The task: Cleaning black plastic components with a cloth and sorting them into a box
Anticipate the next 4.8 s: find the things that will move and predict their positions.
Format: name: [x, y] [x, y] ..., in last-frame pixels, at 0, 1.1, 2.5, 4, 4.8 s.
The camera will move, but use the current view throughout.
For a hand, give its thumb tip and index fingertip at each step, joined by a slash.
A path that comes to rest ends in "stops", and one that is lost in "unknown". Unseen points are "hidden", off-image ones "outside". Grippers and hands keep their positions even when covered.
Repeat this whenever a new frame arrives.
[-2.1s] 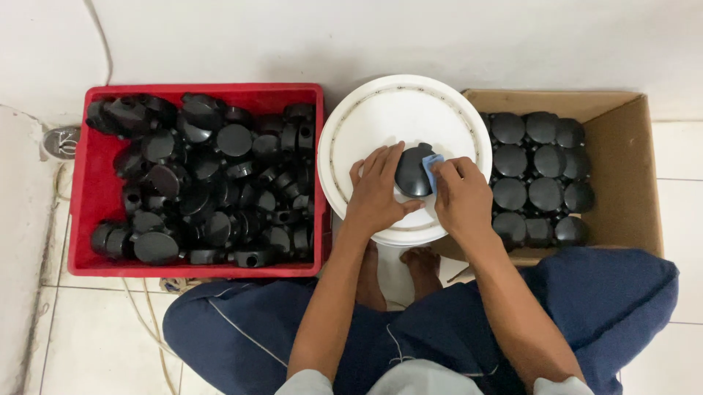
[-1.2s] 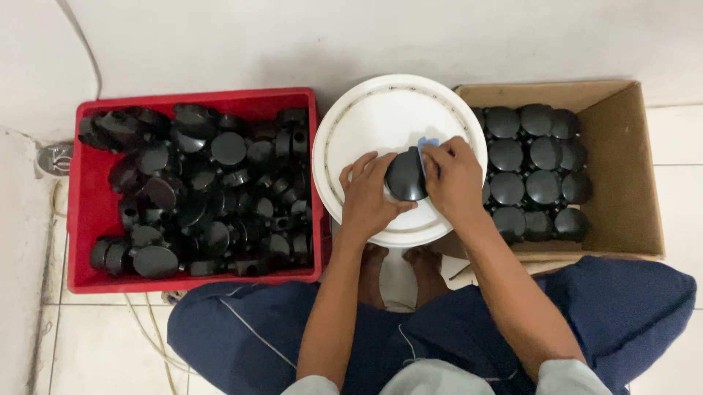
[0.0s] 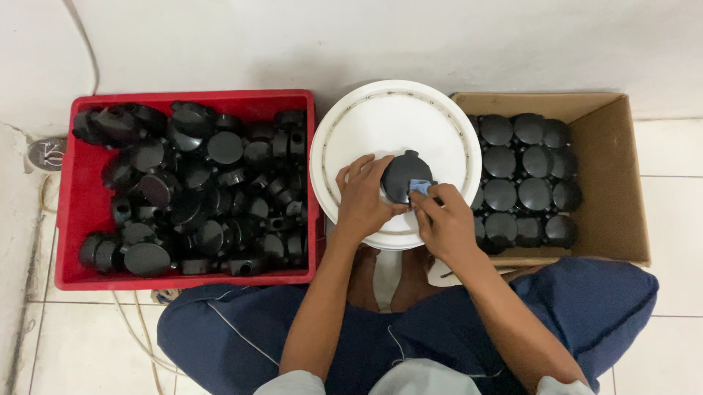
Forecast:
small blue cloth: [420, 189] [392, 173] [403, 185] [419, 164] [443, 183]
left hand: [404, 210]/[392, 159] [398, 209]/[382, 148] [394, 206]/[377, 142] [413, 210]/[397, 158] [418, 210]/[396, 159]
right hand: [417, 203]/[412, 197] [396, 181]/[389, 173] [401, 197]/[397, 188] [420, 171]/[417, 162] [439, 193]/[436, 186]

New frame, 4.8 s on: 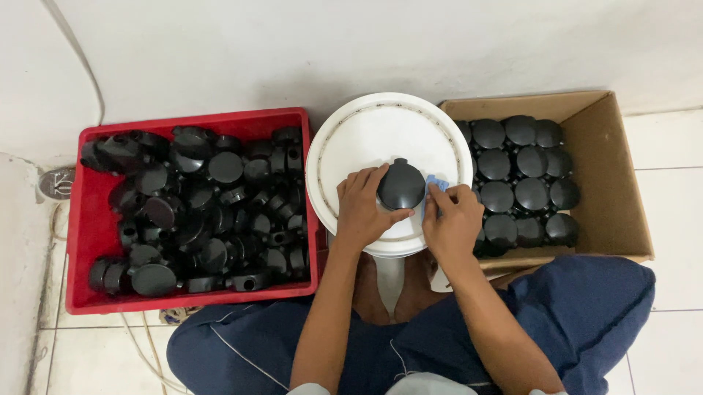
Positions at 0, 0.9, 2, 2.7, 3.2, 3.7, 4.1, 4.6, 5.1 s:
small blue cloth: [435, 188] [417, 180] [426, 175] [399, 184] [399, 180] [403, 165] [409, 166] [406, 157] [432, 177]
left hand: [412, 215]/[387, 167] [409, 220]/[395, 164] [406, 214]/[402, 167] [400, 214]/[390, 158] [397, 215]/[384, 157] [398, 216]/[385, 160] [407, 218]/[396, 170] [402, 214]/[394, 165] [402, 203]/[388, 161]
right hand: [433, 198]/[429, 190] [416, 186]/[411, 177] [425, 183]/[420, 177] [401, 196]/[394, 189] [399, 197]/[395, 191] [405, 172]/[399, 166] [418, 170]/[408, 166] [410, 171]/[399, 167] [439, 180]/[428, 166]

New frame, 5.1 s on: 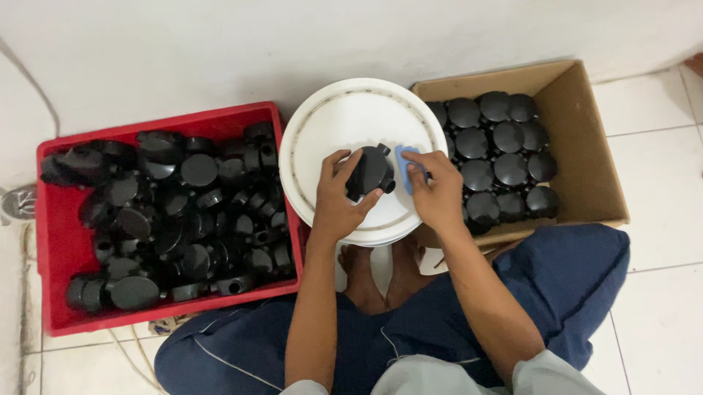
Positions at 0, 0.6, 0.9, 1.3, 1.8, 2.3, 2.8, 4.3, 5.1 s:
small blue cloth: [406, 162] [391, 166] [396, 154] [401, 158] [383, 168] [386, 173] [396, 178] [368, 179] [372, 178]
left hand: [379, 192]/[360, 151] [373, 192]/[366, 154] [374, 190]/[364, 155] [380, 192]/[364, 160] [377, 191]/[365, 165] [374, 193]/[366, 166] [371, 188]/[358, 162] [372, 187]/[366, 163] [365, 187]/[362, 161]
right hand: [414, 165]/[402, 152] [397, 176]/[382, 165] [403, 167]/[390, 154] [408, 168]/[396, 154] [390, 183]/[377, 172] [389, 190]/[377, 179] [400, 191]/[386, 184] [372, 195]/[357, 188] [373, 194]/[361, 181]

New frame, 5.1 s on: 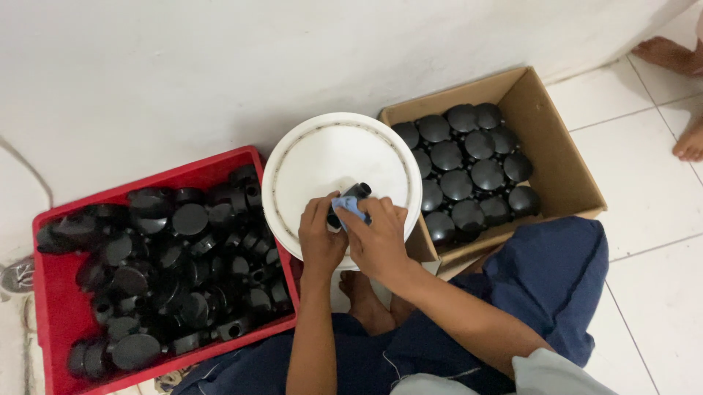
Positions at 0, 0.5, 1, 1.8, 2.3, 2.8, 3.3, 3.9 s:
small blue cloth: [348, 207] [372, 193] [381, 200] [349, 196] [348, 193] [345, 186] [346, 180] [354, 185]
left hand: [346, 215]/[338, 193] [350, 219]/[333, 195] [345, 210]/[321, 184] [360, 225]/[325, 177] [363, 228]/[322, 179] [360, 231]/[312, 176] stops
right hand: [352, 223]/[338, 212] [377, 195]/[363, 187] [387, 201]/[374, 193] [356, 212]/[347, 207] [354, 210]/[346, 203] [350, 200]/[342, 195] [351, 195]/[342, 190] [360, 202]/[351, 193]

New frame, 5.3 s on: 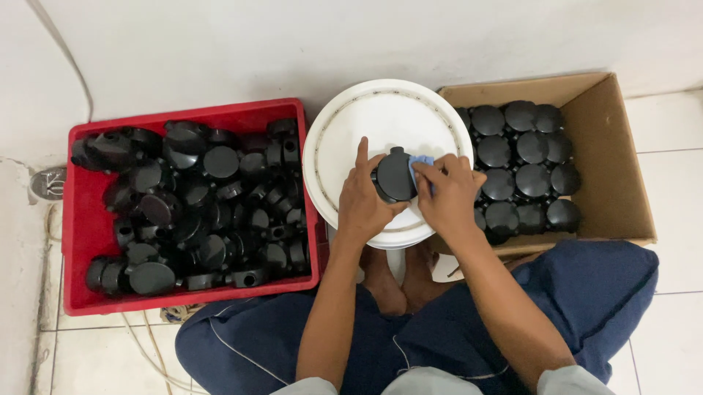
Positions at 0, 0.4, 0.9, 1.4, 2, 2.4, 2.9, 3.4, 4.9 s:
small blue cloth: [421, 167] [395, 155] [392, 162] [418, 184] [409, 187] [406, 183] [408, 175] stops
left hand: [404, 206]/[363, 140] [399, 204]/[358, 139] [401, 206]/[362, 143] [414, 211]/[386, 151] stops
right hand: [421, 176]/[415, 172] [398, 169]/[391, 162] [394, 173]/[386, 168] [408, 177]/[400, 169] [401, 187]/[405, 173] [403, 187]/[414, 171] [414, 182]/[413, 180] [409, 187]/[399, 183] [404, 166]/[416, 164]

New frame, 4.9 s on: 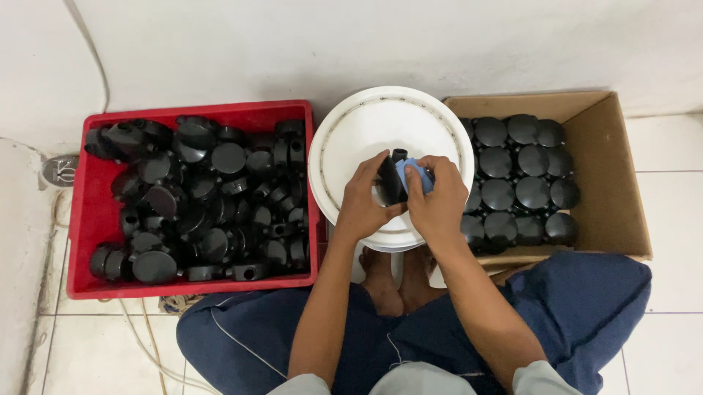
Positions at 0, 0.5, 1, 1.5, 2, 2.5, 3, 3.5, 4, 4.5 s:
round black plastic component: [394, 178] [396, 177] [395, 175] [398, 171] [400, 172] [401, 165] [397, 163] [454, 133] [595, 162] [562, 221]
small blue cloth: [412, 174] [413, 172] [414, 178] [416, 174] [418, 176] [420, 182] [418, 192] [425, 197] stops
left hand: [407, 207]/[388, 152] [409, 206]/[388, 150] [407, 205]/[388, 150] [407, 202]/[386, 146] [409, 205]/[386, 151] [407, 200]/[382, 153] [400, 198]/[379, 146] [454, 174]/[429, 121] [577, 193]/[590, 139] [547, 236]/[561, 202]
right hand: [410, 167]/[422, 164] [408, 167]/[415, 165] [406, 172]/[412, 172] [411, 166]/[412, 167] [414, 170]/[416, 170] [414, 179]/[417, 179] [422, 168]/[425, 156] [477, 142]/[484, 125] [619, 172]/[620, 156] [576, 229]/[574, 225]

